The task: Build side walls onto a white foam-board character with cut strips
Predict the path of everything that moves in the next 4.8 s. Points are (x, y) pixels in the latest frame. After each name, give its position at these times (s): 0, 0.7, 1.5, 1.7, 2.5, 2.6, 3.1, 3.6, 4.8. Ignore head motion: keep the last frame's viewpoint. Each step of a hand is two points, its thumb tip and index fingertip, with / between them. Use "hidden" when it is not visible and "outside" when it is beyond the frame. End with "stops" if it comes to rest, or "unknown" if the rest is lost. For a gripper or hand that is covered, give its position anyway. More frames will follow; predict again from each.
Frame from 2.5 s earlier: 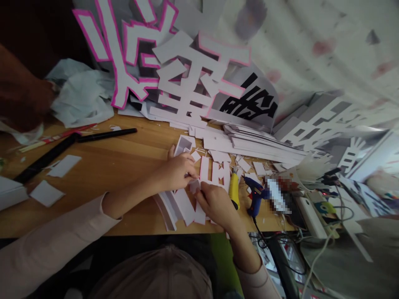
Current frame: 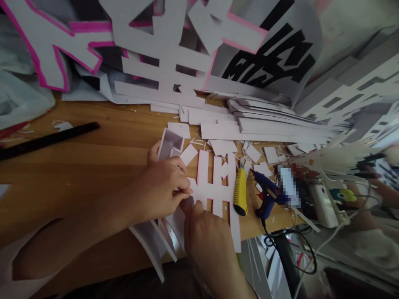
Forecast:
right hand: (195, 221)/(191, 220) (193, 214)/(190, 219) stops

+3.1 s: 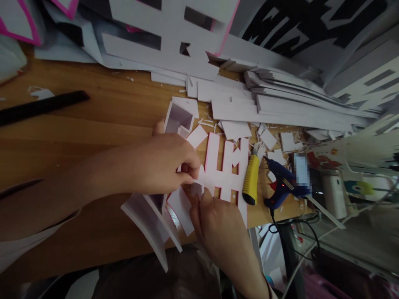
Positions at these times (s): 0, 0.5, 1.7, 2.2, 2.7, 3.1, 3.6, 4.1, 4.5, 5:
short white foam strip: (196, 190) (196, 189) (196, 189) (190, 185) (187, 183) (187, 183) (187, 183) (187, 185) (190, 186) (194, 188)
left hand: (189, 177)/(188, 186) (189, 176)/(187, 186) (188, 173)/(192, 181) (190, 172)/(173, 176) (185, 167)/(169, 181) (185, 170)/(169, 180) (187, 173)/(169, 184) (193, 179)/(166, 186) (189, 179)/(165, 185) (190, 175)/(209, 192)

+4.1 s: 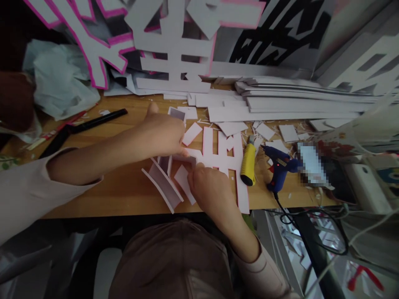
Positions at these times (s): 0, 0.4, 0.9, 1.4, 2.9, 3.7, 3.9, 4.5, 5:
short white foam strip: (186, 159) (189, 161) (193, 164) (195, 164) (197, 168) (195, 169) (196, 162) (197, 159) (197, 158)
left hand: (189, 153)/(169, 152) (188, 154)/(169, 154) (187, 149)/(201, 161) (185, 151)/(199, 161) (187, 154)/(201, 164) (183, 147)/(202, 165) (178, 148)/(202, 163) unknown
right hand: (196, 172)/(199, 178) (196, 173)/(199, 178) (199, 175)/(200, 181) (200, 173)/(199, 182) (199, 175)/(200, 186) (198, 188)/(200, 195) (199, 193)/(199, 195) (196, 194)/(200, 194) (195, 174)/(196, 179)

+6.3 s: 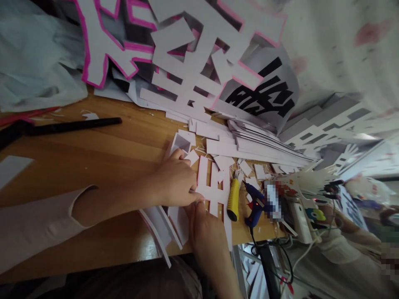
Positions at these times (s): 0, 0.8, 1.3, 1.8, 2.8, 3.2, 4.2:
left hand: (205, 198)/(190, 197) (200, 174)/(202, 186) (197, 183)/(197, 192) (201, 184)/(195, 194) (202, 191)/(194, 198) (201, 192)/(192, 197) (203, 181)/(187, 193)

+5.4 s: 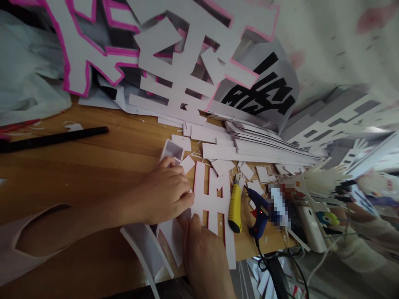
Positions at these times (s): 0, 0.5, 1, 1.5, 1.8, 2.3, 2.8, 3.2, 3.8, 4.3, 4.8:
yellow utility knife: (236, 206) (236, 206) (235, 202) (254, 219) (274, 246) (232, 238) (219, 225) (217, 226) (214, 222) (211, 220) (207, 217)
left hand: (194, 192)/(178, 207) (198, 211)/(182, 207) stops
right hand: (191, 226)/(185, 231) (186, 221)/(184, 226) (240, 209)/(241, 207) (249, 223)/(248, 209) (257, 254)/(250, 237) (215, 236)/(222, 234) (204, 227)/(213, 222) (205, 226)/(215, 222) (201, 222)/(213, 218) (199, 220)/(211, 216) (195, 219)/(210, 216)

